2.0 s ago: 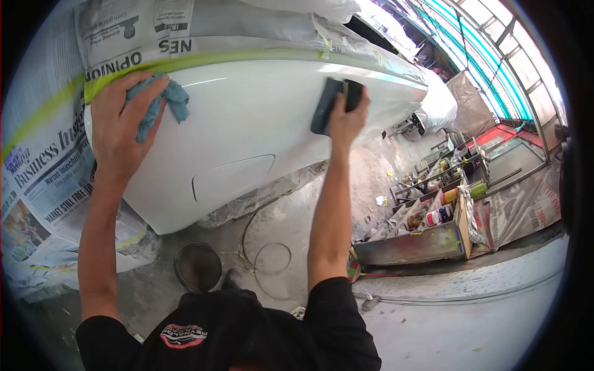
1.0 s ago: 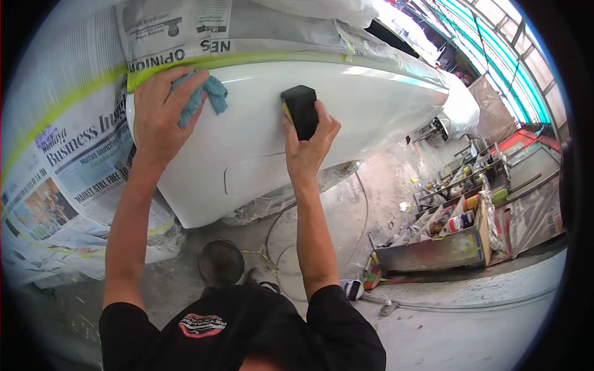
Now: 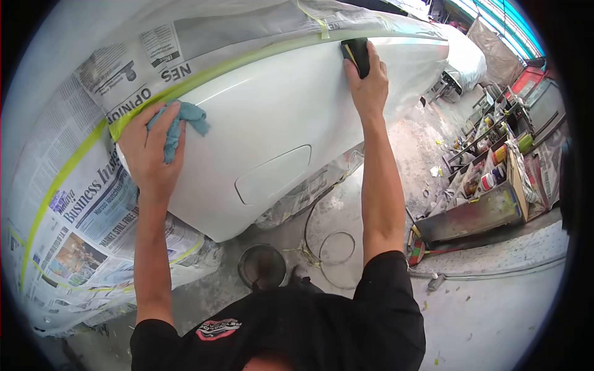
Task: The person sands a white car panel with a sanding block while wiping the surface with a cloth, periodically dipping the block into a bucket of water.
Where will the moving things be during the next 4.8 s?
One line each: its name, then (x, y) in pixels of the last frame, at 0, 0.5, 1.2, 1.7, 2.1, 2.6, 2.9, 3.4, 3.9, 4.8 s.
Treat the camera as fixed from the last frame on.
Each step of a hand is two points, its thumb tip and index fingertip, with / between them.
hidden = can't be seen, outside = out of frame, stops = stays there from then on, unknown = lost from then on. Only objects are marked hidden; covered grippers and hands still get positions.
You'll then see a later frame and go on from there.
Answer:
black sanding block with sandpaper: (357, 58) (306, 66) (359, 60) (357, 58) (305, 71) (300, 72) (291, 72) (321, 66) (339, 70) (297, 95)
blue cloth: (179, 123) (180, 123) (181, 124) (180, 121) (165, 132) (125, 139) (117, 144) (120, 141) (134, 139) (150, 137)
left hand: (177, 126)/(176, 105) (176, 124)/(176, 103) (174, 128)/(176, 104) (176, 123)/(183, 98) (155, 144)/(165, 119) (125, 136)/(117, 124) (115, 141)/(104, 130) (117, 138)/(107, 126) (130, 135)/(123, 123) (166, 135)/(150, 119)
right hand: (346, 65)/(364, 42) (305, 80)/(314, 47) (351, 66)/(373, 48) (349, 67)/(373, 47) (301, 83)/(315, 51) (298, 87)/(306, 50) (290, 88)/(288, 47) (316, 76)/(327, 48) (329, 75)/(355, 54) (280, 100)/(315, 86)

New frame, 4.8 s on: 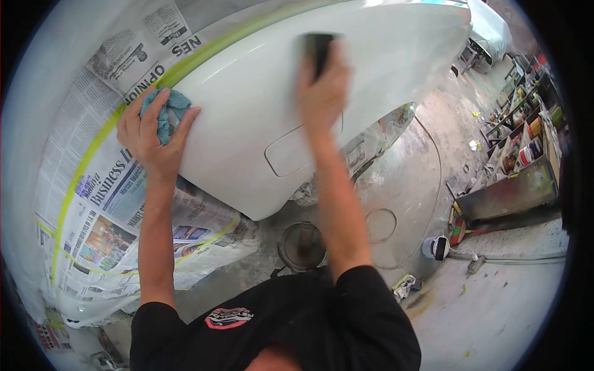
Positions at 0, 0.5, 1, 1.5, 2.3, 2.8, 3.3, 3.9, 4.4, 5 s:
black sanding block with sandpaper: (317, 56) (250, 53) (368, 21) (375, 46) (306, 56) (284, 69) (328, 34) (338, 31) (303, 54) (325, 36)
blue cloth: (167, 109) (159, 112) (170, 109) (343, 35) (212, 88) stops
left hand: (184, 107)/(165, 91) (169, 106)/(163, 92) (178, 108)/(181, 89) (328, 42)/(353, 35) (213, 98)/(228, 85) (211, 101)/(224, 85) stops
right hand: (300, 63)/(334, 44) (258, 70)/(265, 38) (353, 25)/(385, 12) (364, 49)/(392, 38) (296, 65)/(321, 39) (278, 75)/(300, 43) (316, 43)/(345, 17) (322, 42)/(351, 23) (292, 67)/(317, 41) (312, 53)/(339, 26)

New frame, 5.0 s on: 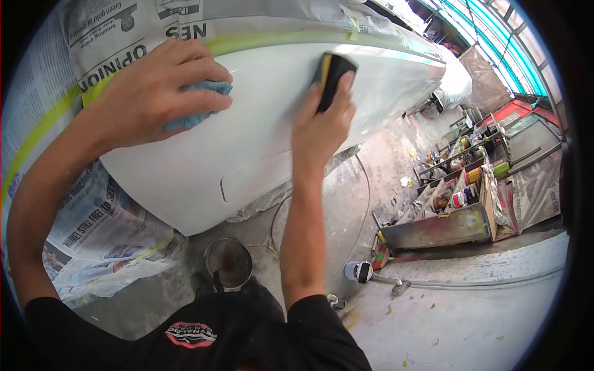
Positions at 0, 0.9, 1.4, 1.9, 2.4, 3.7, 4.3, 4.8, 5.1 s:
black sanding block with sandpaper: (332, 79) (348, 75) (338, 78) (330, 78) (367, 83) (371, 95) (322, 80) (329, 77) (386, 83)
blue cloth: (199, 102) (197, 102) (197, 101) (197, 101) (201, 99) (170, 146) (172, 143) (172, 144) (176, 140)
left hand: (188, 118)/(216, 101) (185, 117)/(216, 101) (187, 109)/(223, 100) (191, 109)/(227, 103) (195, 111)/(232, 100) (162, 153)/(193, 150) (164, 150)/(193, 150) (165, 150)/(191, 151) (168, 144)/(199, 142)
right hand: (312, 91)/(351, 74) (332, 83)/(366, 73) (316, 85)/(353, 73) (309, 91)/(350, 73) (356, 87)/(380, 82) (354, 101)/(383, 91) (312, 96)/(336, 76) (323, 95)/(340, 75) (373, 83)/(393, 82)

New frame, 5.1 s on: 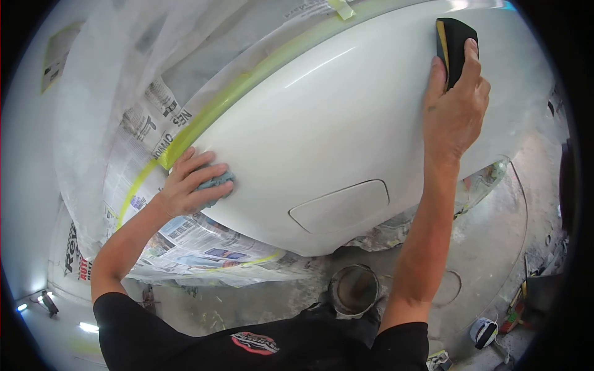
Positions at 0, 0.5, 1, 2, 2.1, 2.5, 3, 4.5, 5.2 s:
black sanding block with sandpaper: (456, 51) (454, 46) (450, 48) (314, 111) (285, 130) (287, 131) (410, 66) (386, 29) outside
blue cloth: (214, 185) (409, 73) (229, 214) (220, 221) (218, 220) (218, 217) (210, 188) (278, 120) (275, 119)
left hand: (216, 186)/(229, 186) (390, 94)/(409, 74) (235, 220)/(237, 211) (225, 225)/(219, 225) (224, 225)/(218, 225) (227, 221)/(220, 221) (216, 196)/(212, 180) (277, 129)/(296, 115) (275, 128)/(293, 111)
right hand: (439, 61)/(466, 45) (433, 58)/(467, 39) (433, 58)/(469, 38) (299, 124)/(334, 93) (280, 141)/(294, 110) (279, 144)/(300, 118) (390, 79)/(434, 50) (375, 58)/(406, 20) (443, 9)/outside

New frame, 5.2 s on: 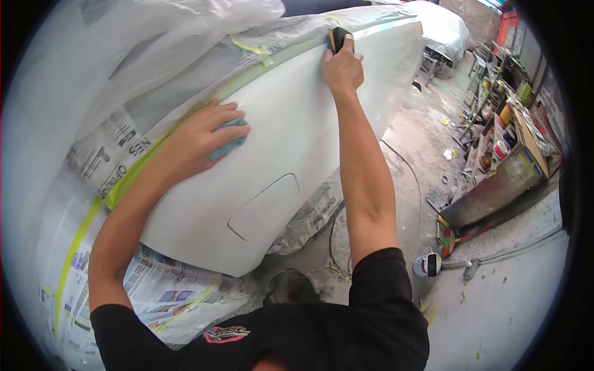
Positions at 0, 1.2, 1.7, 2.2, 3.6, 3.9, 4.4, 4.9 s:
black sanding block with sandpaper: (339, 41) (342, 63) (352, 56) (339, 58) (300, 76) (336, 51) (259, 95) (268, 117)
blue cloth: (228, 137) (228, 134) (229, 133) (228, 133) (230, 133) (228, 130) (222, 122) (227, 127)
left hand: (225, 145)/(245, 129) (225, 142)/(247, 125) (226, 139)/(246, 123) (225, 141)/(247, 124) (226, 143)/(244, 126) (223, 139)/(245, 120) (216, 130)/(239, 109) (225, 135)/(244, 115)
right hand: (327, 51)/(348, 38) (330, 73)/(355, 64) (339, 64)/(364, 57) (328, 67)/(352, 54) (300, 83)/(322, 56) (324, 61)/(347, 45) (257, 112)/(271, 81) (257, 135)/(288, 104)

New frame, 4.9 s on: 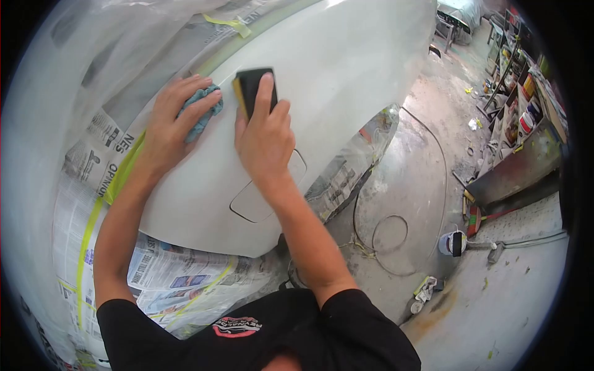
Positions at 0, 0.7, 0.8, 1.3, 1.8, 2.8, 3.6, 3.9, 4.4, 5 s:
black sanding block with sandpaper: (253, 91) (342, 43) (298, 67) (291, 69) (328, 43) (353, 53) (313, 113) (342, 73) (352, 64) (354, 66)
right hand: (245, 111)/(273, 73) (329, 48)/(363, 47) (279, 87)/(322, 66) (285, 81)/(324, 54) (312, 59)/(350, 41) (335, 60)/(371, 53) (301, 126)/(329, 98) (332, 88)/(361, 66) (342, 71)/(372, 55) (345, 72)/(368, 59)

